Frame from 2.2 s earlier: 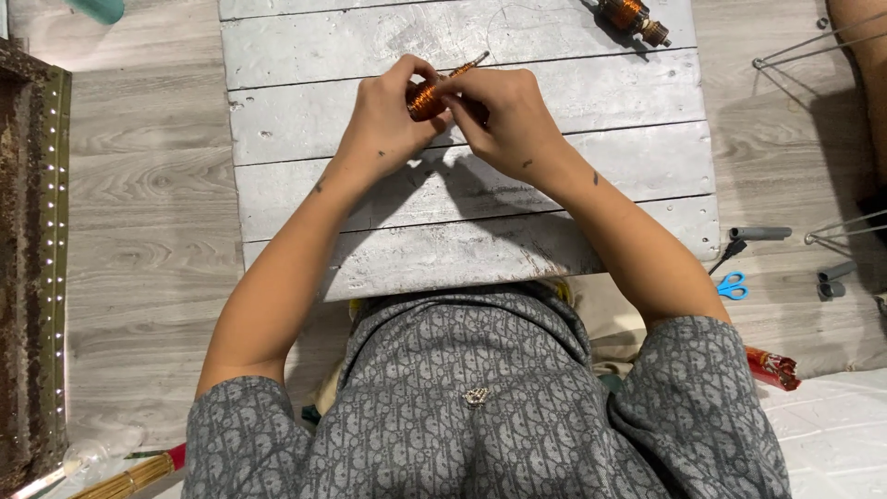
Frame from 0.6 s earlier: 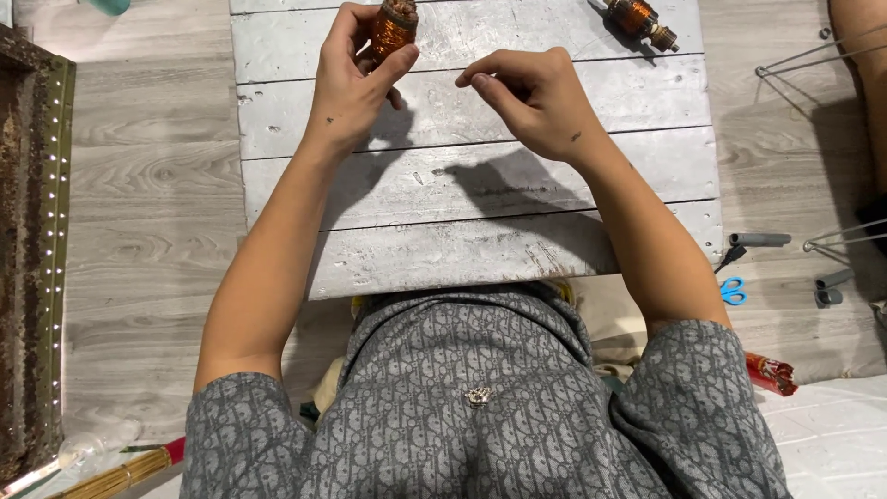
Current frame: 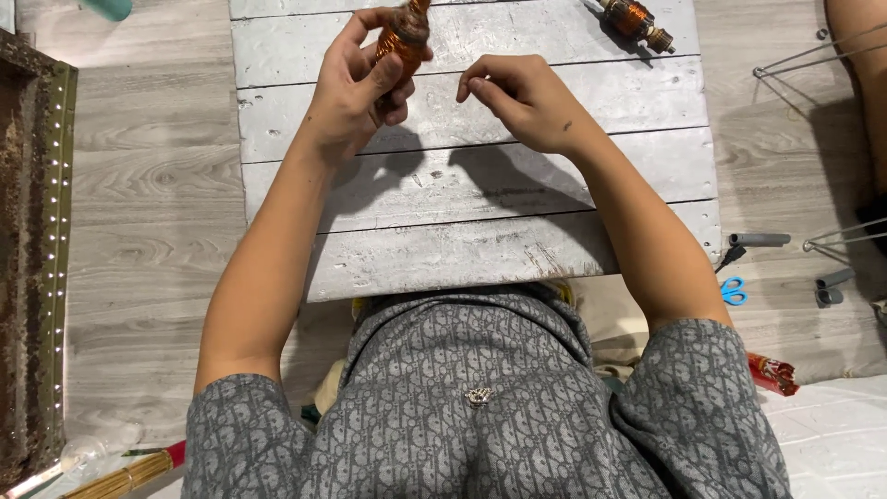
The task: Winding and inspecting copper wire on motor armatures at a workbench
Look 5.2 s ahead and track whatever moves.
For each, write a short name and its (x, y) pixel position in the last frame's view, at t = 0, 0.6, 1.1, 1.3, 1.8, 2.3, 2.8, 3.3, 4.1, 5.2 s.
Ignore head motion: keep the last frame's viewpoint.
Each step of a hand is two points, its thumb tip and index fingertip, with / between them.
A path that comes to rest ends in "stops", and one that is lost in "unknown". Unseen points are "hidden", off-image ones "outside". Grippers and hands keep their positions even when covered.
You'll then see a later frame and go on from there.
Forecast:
large copper-wound motor armature: (402, 40) (453, 113) (430, 65) (431, 59) (414, 37) (409, 37) (446, 151) (415, 58) (439, 146) (431, 118)
left hand: (405, 60)/(404, 29) (458, 134)/(443, 99) (443, 88)/(431, 38) (443, 78)/(431, 28) (427, 53)/(409, 13) (414, 54)/(406, 24) (444, 164)/(433, 122) (418, 81)/(393, 54) (433, 160)/(423, 124) (430, 136)/(418, 109)
right hand: (470, 84)/(462, 102) (473, 104)/(477, 107) (473, 88)/(454, 76) (472, 95)/(461, 82) (470, 84)/(460, 87) (457, 110)/(442, 110) (477, 81)/(473, 88) (452, 116)/(448, 131) (472, 98)/(464, 104) (454, 96)/(464, 106)

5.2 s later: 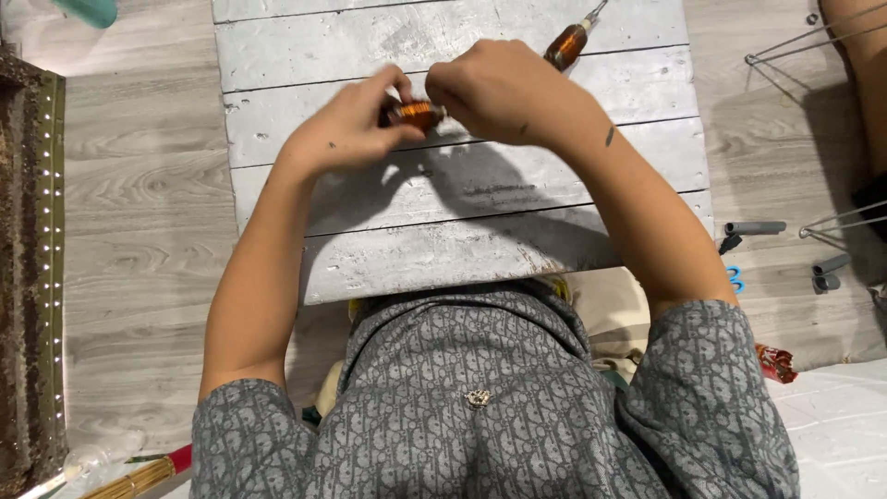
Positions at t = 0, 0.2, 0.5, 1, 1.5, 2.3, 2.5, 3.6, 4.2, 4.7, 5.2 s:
large copper-wound motor armature: (419, 115) (380, 45) (390, 84) (379, 48) (417, 148) (377, 46) (343, 39) (389, 110) (397, 133) (404, 86) (407, 90)
left hand: (419, 133)/(405, 106) (388, 77)/(356, 48) (394, 115)/(367, 77) (391, 79)/(363, 55) (407, 162)/(399, 133) (385, 72)/(356, 48) (360, 70)/(332, 37) (387, 131)/(366, 101) (398, 153)/(395, 110) (416, 104)/(399, 88) (421, 100)/(400, 87)
right hand: (441, 91)/(453, 101) (424, 92)/(418, 104) (435, 93)/(430, 107) (413, 110)/(415, 132) (426, 71)/(437, 97) (406, 101)/(410, 131) (411, 96)/(419, 125) (405, 97)/(402, 113) (414, 114)/(432, 138) (537, 274)/(531, 267) (580, 295)/(570, 305)

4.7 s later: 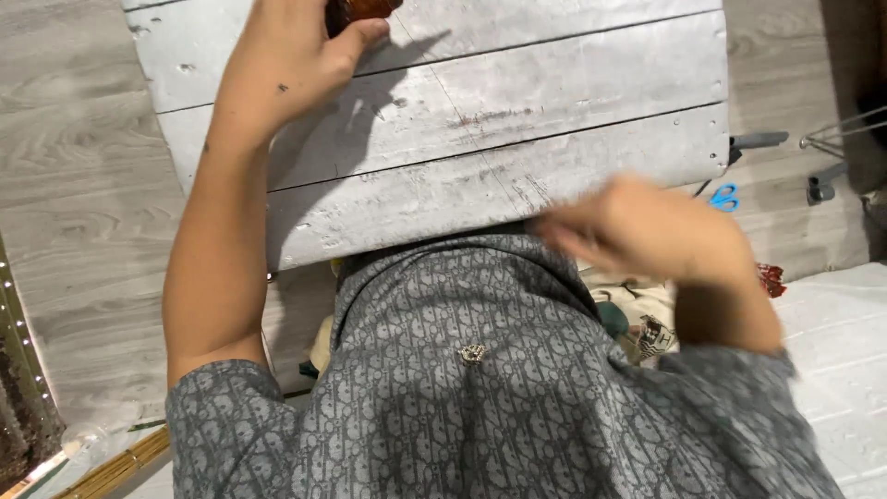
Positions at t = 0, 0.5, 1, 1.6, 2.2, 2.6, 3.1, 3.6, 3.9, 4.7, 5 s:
large copper-wound motor armature: (363, 7) (368, 13) outside outside outside outside outside (420, 82) outside outside (408, 48)
slim copper-wound armature with white collar: hidden hidden (570, 235) outside outside stops
left hand: (381, 33)/(358, 10) (387, 27)/(358, 10) (367, 21)/outside outside outside outside outside (422, 107)/(434, 34) outside outside (407, 77)/outside
right hand: (535, 237)/(527, 229) (576, 248)/(566, 260) (621, 261)/(594, 246) outside outside outside outside/(397, 22) (449, 34)/(469, 60) (415, 32)/(422, 59) (418, 18)/(423, 39) (447, 2)/(434, 13)

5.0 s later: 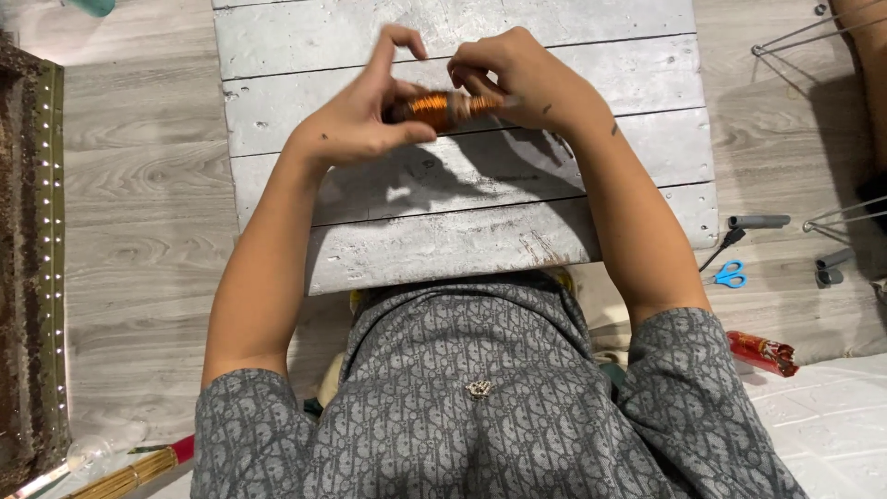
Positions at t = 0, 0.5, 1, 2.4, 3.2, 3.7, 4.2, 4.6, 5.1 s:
large copper-wound motor armature: (437, 109) (410, 51) (436, 124) (425, 62) (385, 28) (397, 85) (414, 76) (398, 40) (404, 44)
left hand: (434, 131)/(418, 66) (422, 74)/(415, 23) (436, 146)/(430, 81) (425, 87)/(431, 31) (409, 47)/(384, 6) (404, 113)/(381, 27) (422, 104)/(417, 49) (407, 69)/(403, 11) (408, 71)/(416, 9)
right hand: (469, 77)/(458, 85) (440, 82)/(447, 95) (455, 86)/(446, 83) (468, 48)/(449, 50) (426, 99)/(425, 99) (447, 89)/(447, 104) (439, 92)/(440, 97) (452, 66)/(445, 73) (450, 70)/(448, 76)

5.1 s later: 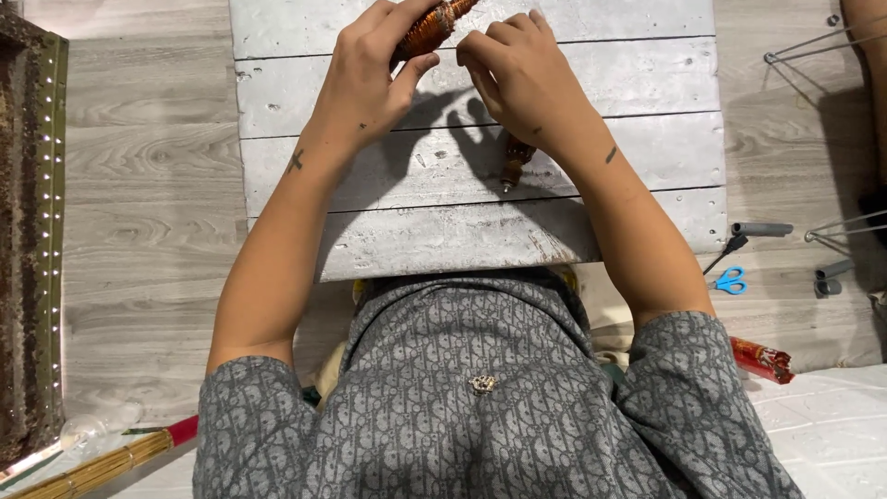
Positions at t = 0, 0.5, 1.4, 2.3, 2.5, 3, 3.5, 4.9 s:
large copper-wound motor armature: (427, 28) (421, 24) (416, 33) (414, 33) (406, 22) (353, 20) (307, 17) (220, 10)
left hand: (428, 57)/outside (424, 50)/outside (422, 54)/(414, 11) (426, 49)/(426, 8) (424, 22)/(426, 10) outside/(349, 23) outside outside
right hand: (470, 57)/(467, 64) (476, 44)/(484, 58) (463, 73)/(442, 82) (453, 71)/(438, 52) (450, 73)/(434, 50) (532, 32)/(524, 33) (443, 104)/(447, 102) (451, 69)/(462, 93)

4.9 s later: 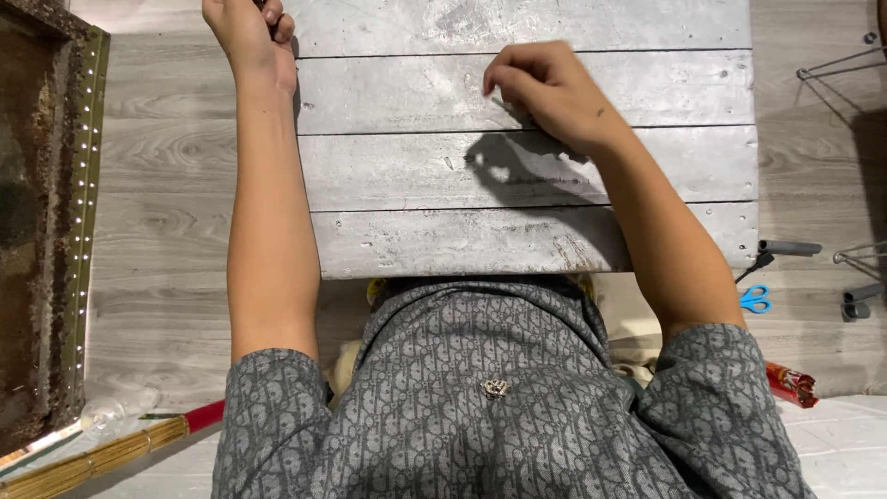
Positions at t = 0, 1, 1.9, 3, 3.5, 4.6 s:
large copper-wound motor armature: (266, 11) hidden (432, 5) (489, 102) (459, 35) (469, 85)
left hand: outside outside (445, 5)/(452, 0) (498, 125)/(480, 83) (453, 62)/(439, 31) (466, 106)/(458, 73)
right hand: (491, 75)/(499, 99) (517, 29)/(560, 78) (457, 82)/(476, 13) (517, 62)/(520, 68) (501, 82)/(494, 82) (498, 81)/(507, 90)

